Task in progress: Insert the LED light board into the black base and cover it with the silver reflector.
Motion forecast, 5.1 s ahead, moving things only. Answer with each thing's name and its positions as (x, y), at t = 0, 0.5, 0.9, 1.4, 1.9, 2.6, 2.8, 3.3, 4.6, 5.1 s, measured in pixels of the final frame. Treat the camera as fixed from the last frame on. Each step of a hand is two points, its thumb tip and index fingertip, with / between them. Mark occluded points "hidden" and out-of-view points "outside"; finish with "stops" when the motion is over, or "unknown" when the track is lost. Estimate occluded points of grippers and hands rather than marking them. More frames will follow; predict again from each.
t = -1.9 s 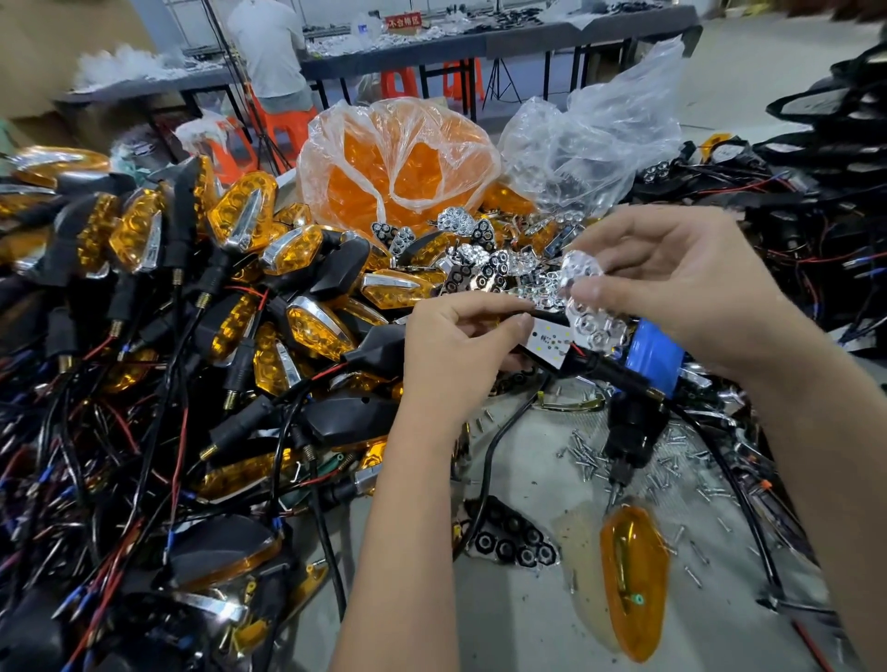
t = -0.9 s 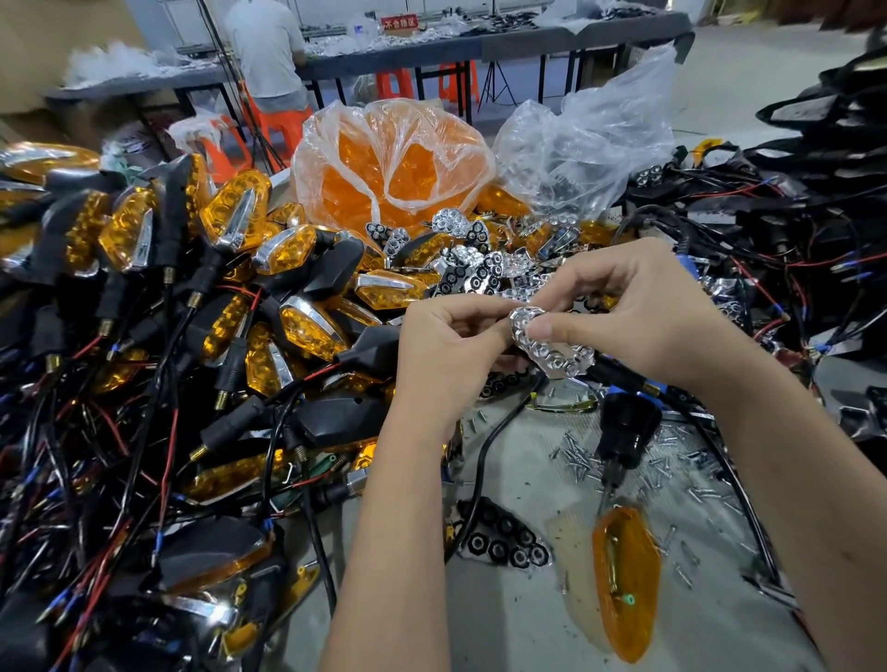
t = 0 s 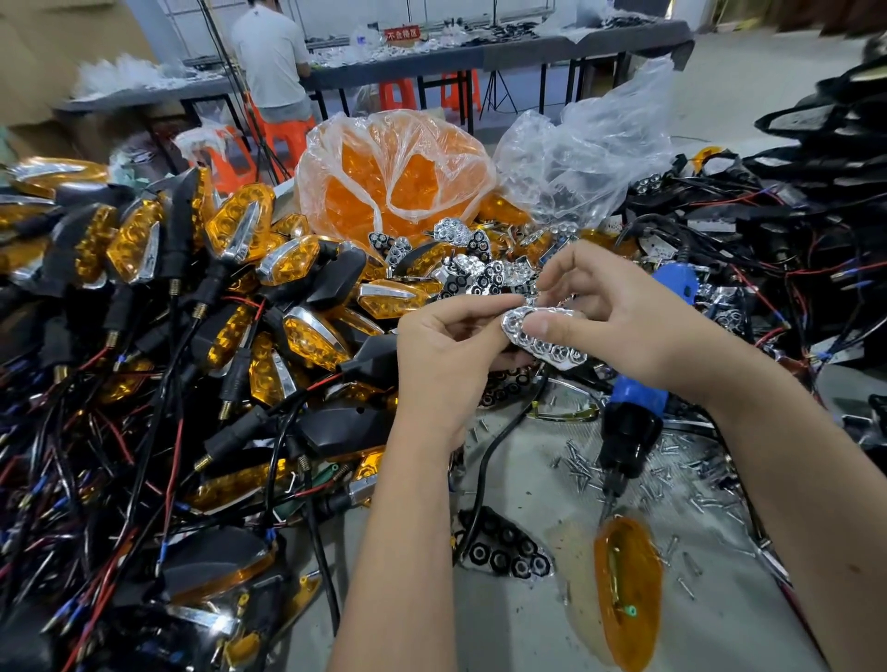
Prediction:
black lamp base with LED board and cable: (549, 341) (556, 348) (560, 332) (551, 328) (546, 332) (549, 335) (548, 336) (501, 311) (491, 331) (489, 333)
silver reflector: (543, 337) (549, 343) (557, 326) (540, 328) (538, 334) (541, 335) (542, 336) (480, 302) (478, 319) (478, 319)
left hand: (523, 319)/(523, 304) (521, 324)/(528, 307) (523, 312)/(531, 292) (513, 315)/(521, 297) (511, 316)/(515, 302) (515, 321)/(515, 306) (513, 318)/(514, 303) (463, 267)/(518, 270) (463, 285)/(491, 288) (466, 286)/(502, 292)
right hand: (526, 323)/(538, 302) (532, 321)/(525, 343) (546, 306)/(533, 335) (533, 322)/(525, 338) (528, 327)/(520, 343) (534, 333)/(524, 347) (533, 330)/(518, 339) (485, 301)/(475, 315) (493, 340)/(502, 337) (487, 334)/(493, 332)

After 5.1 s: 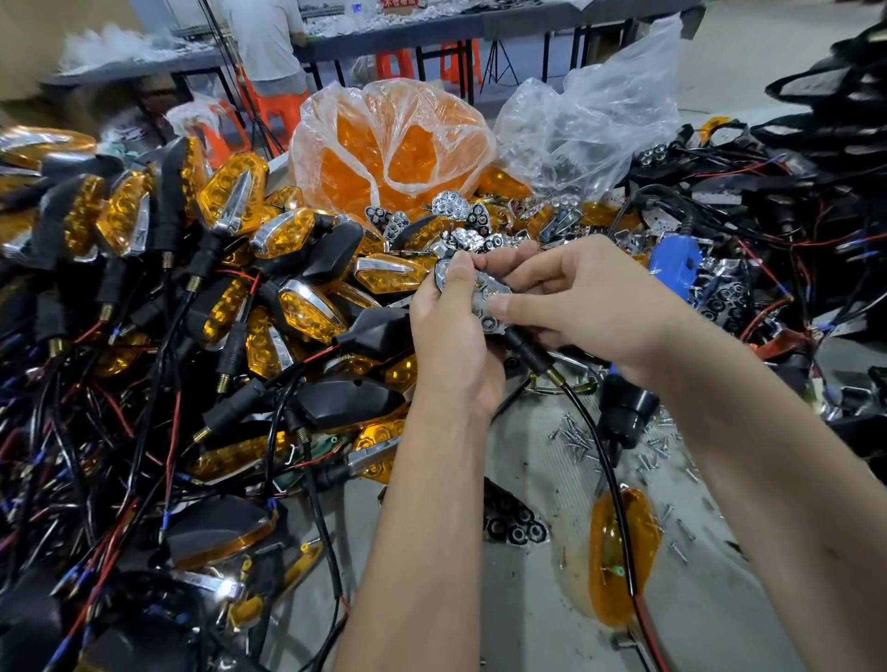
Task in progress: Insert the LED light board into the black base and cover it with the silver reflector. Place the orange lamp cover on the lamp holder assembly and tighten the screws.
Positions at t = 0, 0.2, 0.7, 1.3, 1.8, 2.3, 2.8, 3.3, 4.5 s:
black lamp base with LED board and cable: (488, 305) (472, 308) (468, 324) (502, 325) (516, 345) (517, 349) (514, 354) (519, 359) (523, 318)
silver reflector: (477, 291) (465, 298) (464, 309) (492, 311) hidden hidden hidden hidden hidden
orange lamp cover with chrome strip: (622, 556) (622, 556) (621, 540) (525, 285) (525, 314) (521, 315) (516, 327) (520, 329) (512, 295)
left hand: (465, 257)/(501, 263) (449, 256)/(477, 260) (463, 268)/(481, 274) (479, 276)/(499, 280) (501, 287)/(526, 288) (509, 301)/(528, 303) (511, 309)/(542, 305) (512, 311)/(543, 311) (485, 258)/(515, 260)
right hand: (485, 305)/(491, 304) (532, 292)/(548, 302) (590, 515)/(586, 506) (530, 294)/(551, 292) (522, 333)/(495, 256) (512, 315)/(510, 262) (506, 319)/(494, 275) (518, 330)/(502, 286) (511, 319)/(498, 302)

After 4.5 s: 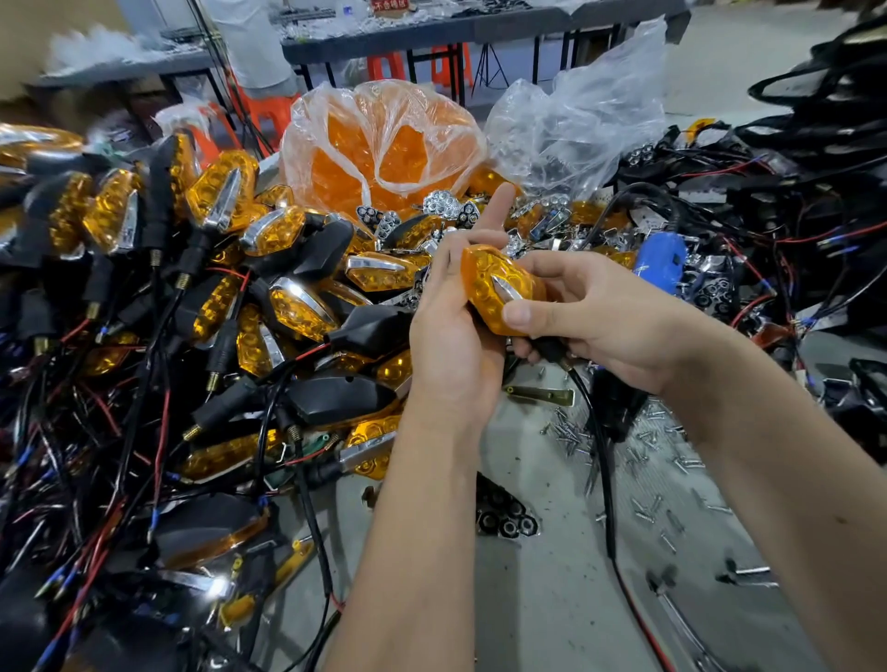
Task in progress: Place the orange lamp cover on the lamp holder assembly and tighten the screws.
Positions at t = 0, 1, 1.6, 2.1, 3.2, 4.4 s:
black lamp base with LED board and cable: (513, 313) (513, 312) (503, 257) (504, 254) (496, 279) (514, 273)
orange lamp cover with chrome strip: (502, 290) (499, 289) (497, 276) (493, 270) hidden hidden
left hand: (475, 253)/(505, 255) (423, 230)/(513, 254) (452, 252)/(480, 234) (462, 242)/(487, 229) (441, 224)/(476, 276) (489, 263)/(485, 241)
right hand: (501, 313)/(488, 298) (504, 306)/(492, 298) (476, 291)/(508, 264) (497, 268)/(511, 262) (492, 307)/(500, 272) (509, 304)/(531, 261)

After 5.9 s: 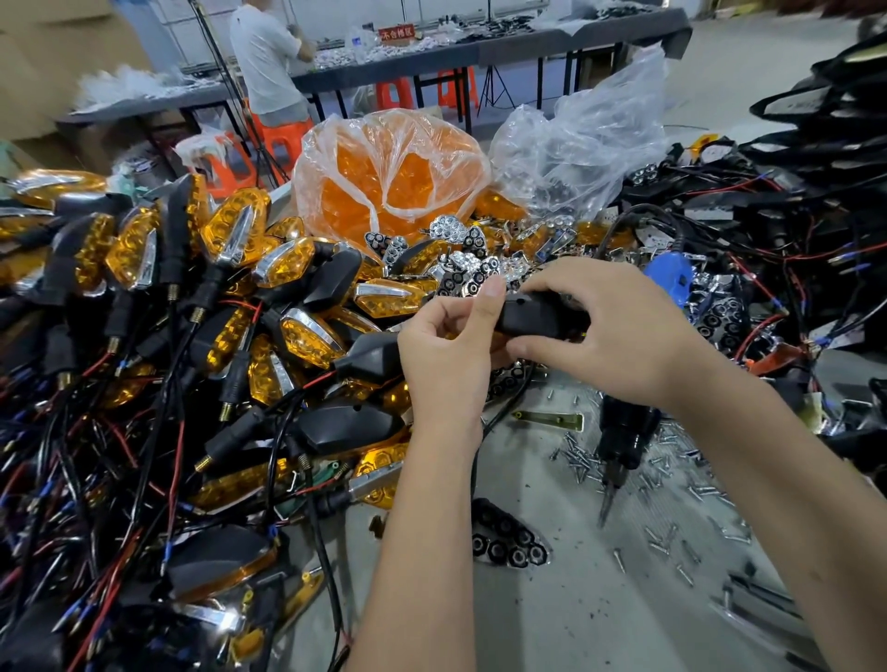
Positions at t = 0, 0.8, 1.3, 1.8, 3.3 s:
black lamp base with LED board and cable: (529, 316) (537, 297) (541, 294) (532, 314) (536, 333)
orange lamp cover with chrome strip: hidden (532, 324) (541, 316) (532, 296) (539, 312)
left hand: (493, 282)/(491, 317) (497, 289)/(508, 298) (501, 282)/(507, 309) (492, 279)/(498, 272) (481, 275)/(506, 317)
right hand: (513, 341)/(522, 313) (503, 355)/(514, 287) (518, 332)/(517, 280) (511, 309)/(503, 273) (524, 357)/(512, 324)

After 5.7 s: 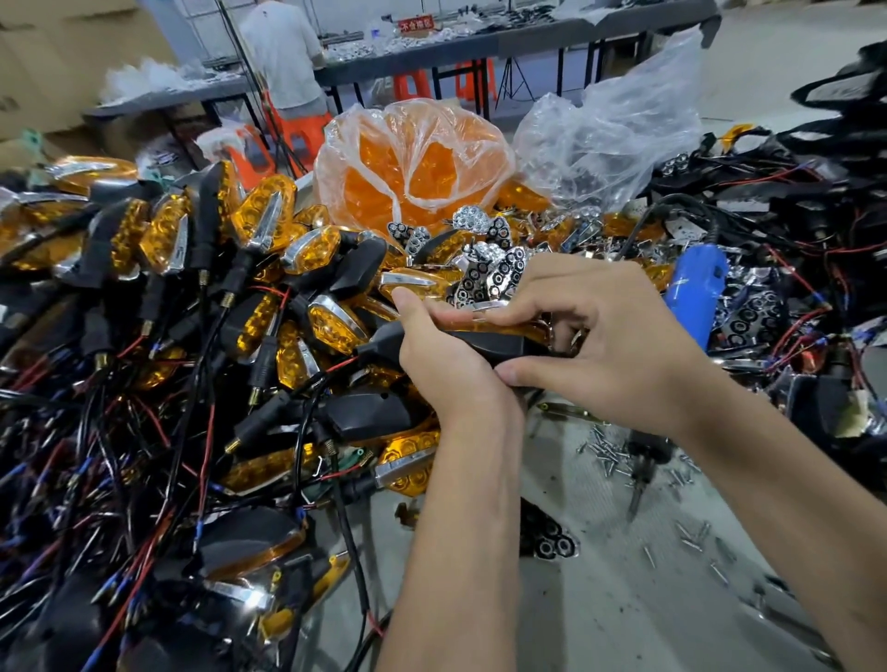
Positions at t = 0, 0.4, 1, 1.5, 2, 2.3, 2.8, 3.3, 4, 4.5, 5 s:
black lamp base with LED board and cable: (488, 348) (485, 355) (528, 335) (513, 312) (502, 337) (513, 317) (458, 322) (486, 333) (519, 340) (532, 343) (556, 360)
orange lamp cover with chrome strip: (496, 327) (488, 329) (514, 313) (496, 328) (502, 361) (488, 331) hidden hidden hidden hidden hidden
right hand: (496, 369)/(489, 334) (508, 365)/(499, 332) (518, 365)/(553, 309) (501, 328)/(511, 315) (509, 375)/(535, 331) (490, 356)/(530, 313) (575, 410)/(587, 404) (565, 449)/(575, 438) (547, 304)/(550, 305) (546, 312)/(565, 319) (646, 254)/(690, 265)

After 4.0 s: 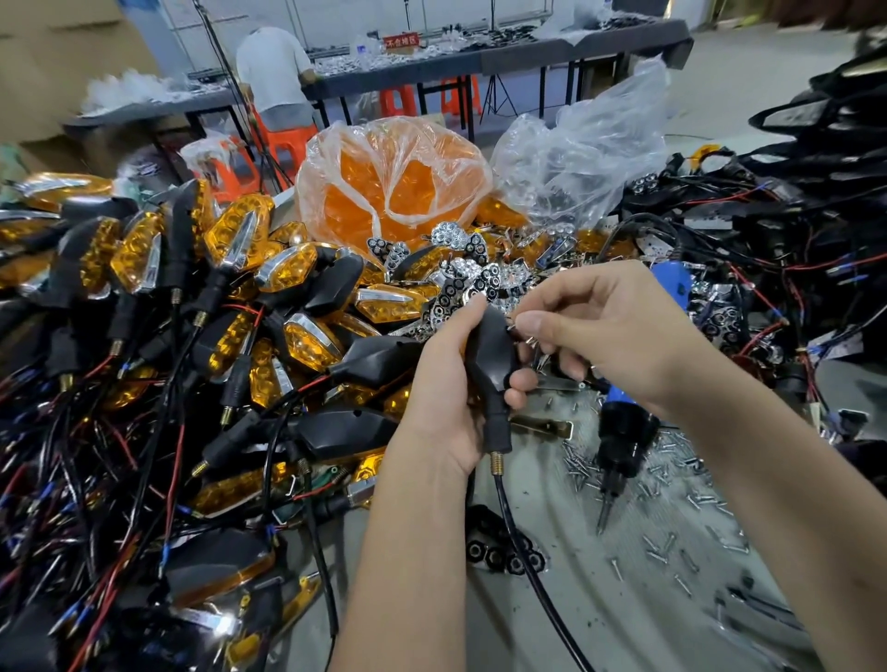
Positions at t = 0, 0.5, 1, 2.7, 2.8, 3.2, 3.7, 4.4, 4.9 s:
black lamp base with LED board and cable: (491, 356) (503, 359) (528, 375) (505, 382) (504, 379) (496, 385) (499, 392) stops
blue electric screwdriver: (646, 364) (646, 364) (642, 365) hidden (747, 223) (712, 210) (714, 224) (710, 237) (710, 232)
left hand: (494, 294)/(531, 333) (509, 293)/(545, 336) (518, 310)/(582, 339) (497, 326)/(530, 367) (495, 322)/(528, 367) (484, 329)/(512, 367) (484, 338)/(513, 372) stops
right hand: (517, 322)/(519, 322) (515, 329)/(534, 337) (613, 272)/(655, 282) unknown

